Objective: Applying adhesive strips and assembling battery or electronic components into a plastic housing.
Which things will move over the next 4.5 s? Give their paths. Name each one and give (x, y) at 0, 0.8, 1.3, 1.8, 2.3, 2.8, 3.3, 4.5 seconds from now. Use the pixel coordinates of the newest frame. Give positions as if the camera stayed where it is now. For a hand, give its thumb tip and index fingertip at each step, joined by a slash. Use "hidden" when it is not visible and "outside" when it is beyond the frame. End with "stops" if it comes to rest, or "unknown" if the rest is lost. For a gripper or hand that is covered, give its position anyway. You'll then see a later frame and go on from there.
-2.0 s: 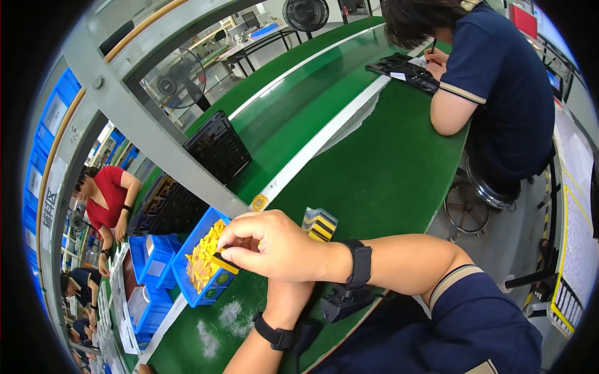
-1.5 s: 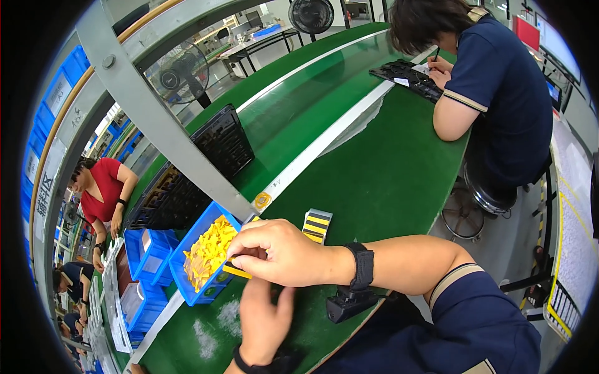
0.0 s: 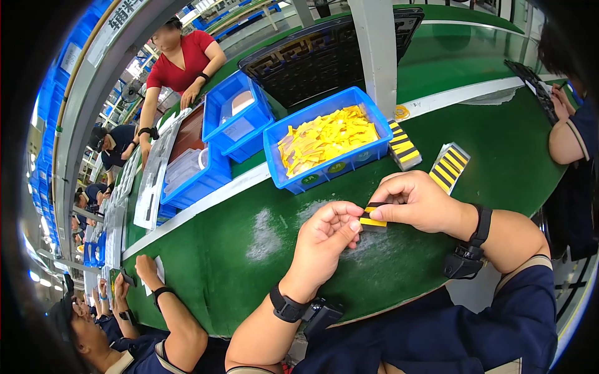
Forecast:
clear sheet of yellow and black adhesive strips: (374, 215) (365, 207) (355, 203) (360, 201) (363, 201) (362, 200) (359, 202) (353, 207)
black plastic battery tray: (533, 89) (533, 89) (533, 89) (533, 89) (533, 89) (533, 89) (533, 89) (492, 128)
left hand: (358, 224)/(359, 210) (353, 215)/(349, 198) (340, 211)/(336, 195) (347, 207)/(344, 194) (349, 207)/(345, 195) (348, 208)/(345, 197) (347, 209)/(345, 197) (334, 214)/(336, 208)
right hand: (376, 217)/(371, 210) (363, 210)/(364, 201) (353, 205)/(356, 198) (363, 203)/(364, 198) (361, 205)/(362, 200) (360, 206)/(362, 200) (358, 210)/(362, 202) (539, 153)/(545, 142)

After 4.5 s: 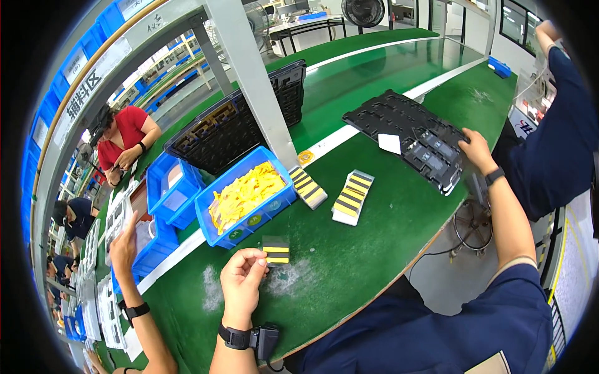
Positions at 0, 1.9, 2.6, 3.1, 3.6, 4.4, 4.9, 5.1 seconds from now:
clear sheet of yellow and black adhesive strips: (276, 250) (156, 343) (179, 341) (170, 333) (233, 317) (269, 276) stops
black plastic battery tray: (410, 138) (159, 307) (169, 308) (177, 310) (171, 312) (180, 303) (167, 313) (167, 313)
black phone battery: (438, 147) (165, 342) (180, 344) (177, 348) (168, 349) (173, 336) (184, 332) (186, 332)
black phone battery: (429, 160) (197, 306) (202, 322) (195, 331) (196, 335) (196, 335) hidden hidden
left hand: (262, 259)/(262, 254) (156, 355)/(153, 349) (181, 355)/(179, 350) (172, 345)/(169, 340) (225, 331)/(215, 324) (187, 344)/(160, 333) (200, 339)/(169, 325) (200, 339)/(169, 322)
right hand: (461, 143)/(466, 130) (249, 285)/(235, 267) (242, 316)/(232, 304) (239, 333)/(258, 336) (239, 325)/(228, 311) (270, 284)/(266, 278) stops

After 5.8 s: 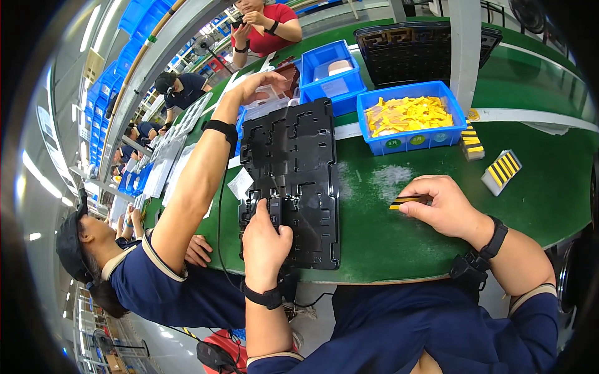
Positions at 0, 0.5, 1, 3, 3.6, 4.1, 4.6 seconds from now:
clear sheet of yellow and black adhesive strips: (406, 201) (407, 200) (443, 129) (417, 159) (422, 158) (421, 164) (420, 164)
black phone battery: (276, 211) (264, 208) (424, 233) (431, 221) (412, 191) stops
left hand: (278, 228)/(260, 202) (262, 220)/(253, 204) (411, 226)/(418, 211) (412, 220)/(406, 194) (411, 180)/(411, 166) (408, 182)/(407, 159) (410, 183)/(407, 160)
right hand: (404, 208)/(401, 203) (405, 206)/(403, 201) (438, 138)/(430, 133) (421, 163)/(419, 156) (431, 157)/(428, 148) (428, 163)/(425, 154) (428, 163)/(425, 154)

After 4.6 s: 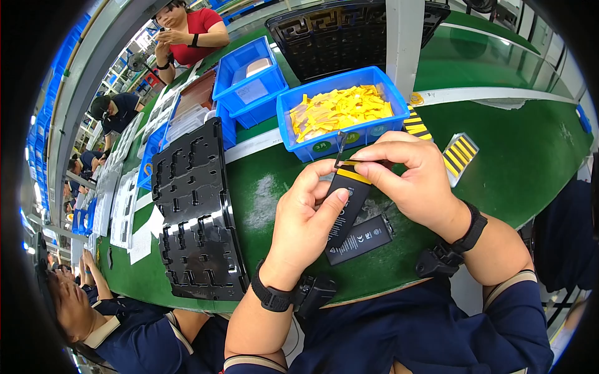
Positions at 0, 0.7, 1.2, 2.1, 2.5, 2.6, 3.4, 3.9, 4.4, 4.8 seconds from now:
clear sheet of yellow and black adhesive strips: (355, 170) (354, 167) (352, 155) hidden hidden hidden (345, 191) (339, 196) (345, 191) (349, 172)
black phone battery: (345, 208) (343, 211) (340, 209) (348, 212) (351, 214) (350, 215) (208, 235) (210, 245) (214, 259) (214, 259)
small film piece with one yellow strip: hidden hidden hidden hidden hidden hidden hidden hidden (352, 208) (309, 205)
left hand: (346, 193)/(339, 165) (342, 193)/(337, 167) (338, 187)/(336, 171) (344, 190)/(338, 166) (347, 191)/(340, 170) (347, 191)/(338, 171) (201, 223)/(193, 208) (226, 219)/(209, 202) (331, 197)/(330, 173) (293, 197)/(292, 186)
right hand: (365, 166)/(360, 157) (359, 177)/(360, 166) (370, 167)/(372, 160) (366, 187)/(359, 169) (364, 183)/(359, 169) (364, 179)/(363, 168) (358, 197)/(364, 190) (352, 205)/(359, 197) (353, 190)/(353, 184) (359, 166)/(355, 162)

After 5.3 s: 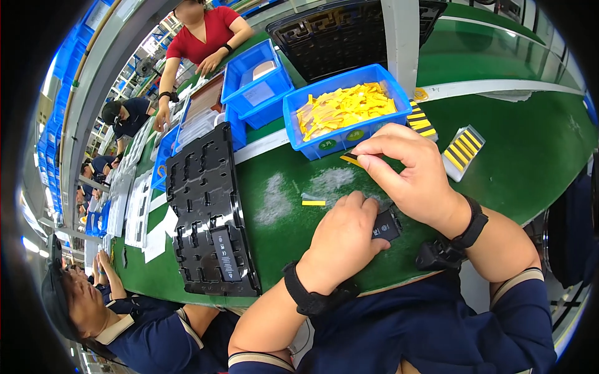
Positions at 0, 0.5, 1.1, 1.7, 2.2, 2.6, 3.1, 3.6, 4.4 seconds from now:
clear sheet of yellow and black adhesive strips: (353, 161) (357, 171) (357, 173) (353, 170) hidden hidden hidden hidden (340, 196)
black phone battery: (385, 225) (351, 208) (350, 207) (350, 206) (350, 206) (345, 203) (350, 208) (354, 208) (183, 228)
left hand: (380, 237)/(376, 210) (344, 189)/(340, 174) (344, 193)/(338, 169) (344, 195)/(339, 173) (340, 193)/(334, 173) (337, 187)/(330, 170) (342, 191)/(338, 168) (347, 191)/(340, 170) (177, 216)/(170, 210)
right hand: (367, 160)/(362, 151) (364, 163)/(362, 156) (366, 164)/(361, 161) (366, 176)/(363, 168) (375, 160)/(373, 153) (362, 181)/(363, 175) (368, 180)/(360, 167) (366, 174)/(366, 165) (358, 196)/(363, 194)

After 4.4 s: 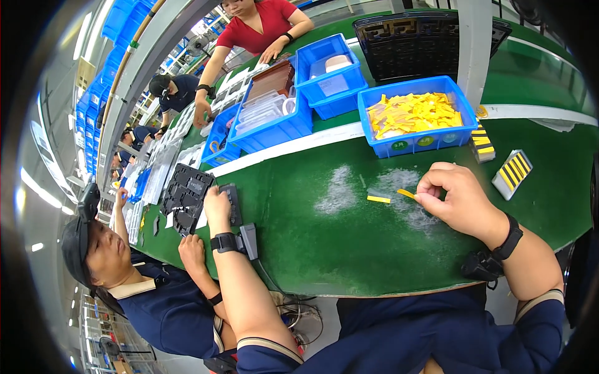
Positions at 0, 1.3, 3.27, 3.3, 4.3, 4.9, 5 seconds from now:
small blue bin with white label: (328, 70) (328, 70) (328, 70) (328, 70) (278, 73) (269, 82) (269, 82)
left hand: (227, 191)/(220, 184) (377, 199)/(382, 184) (390, 127)/(392, 106) (386, 123)/(388, 102) (272, 96)/(267, 88) (345, 82)/(333, 76) (349, 84)/(335, 82)
right hand: (423, 197)/(428, 196) (413, 217)/(416, 212) (401, 252)/(399, 250) (402, 249)/(400, 247) (418, 239)/(408, 241) (416, 241)/(406, 244) unknown

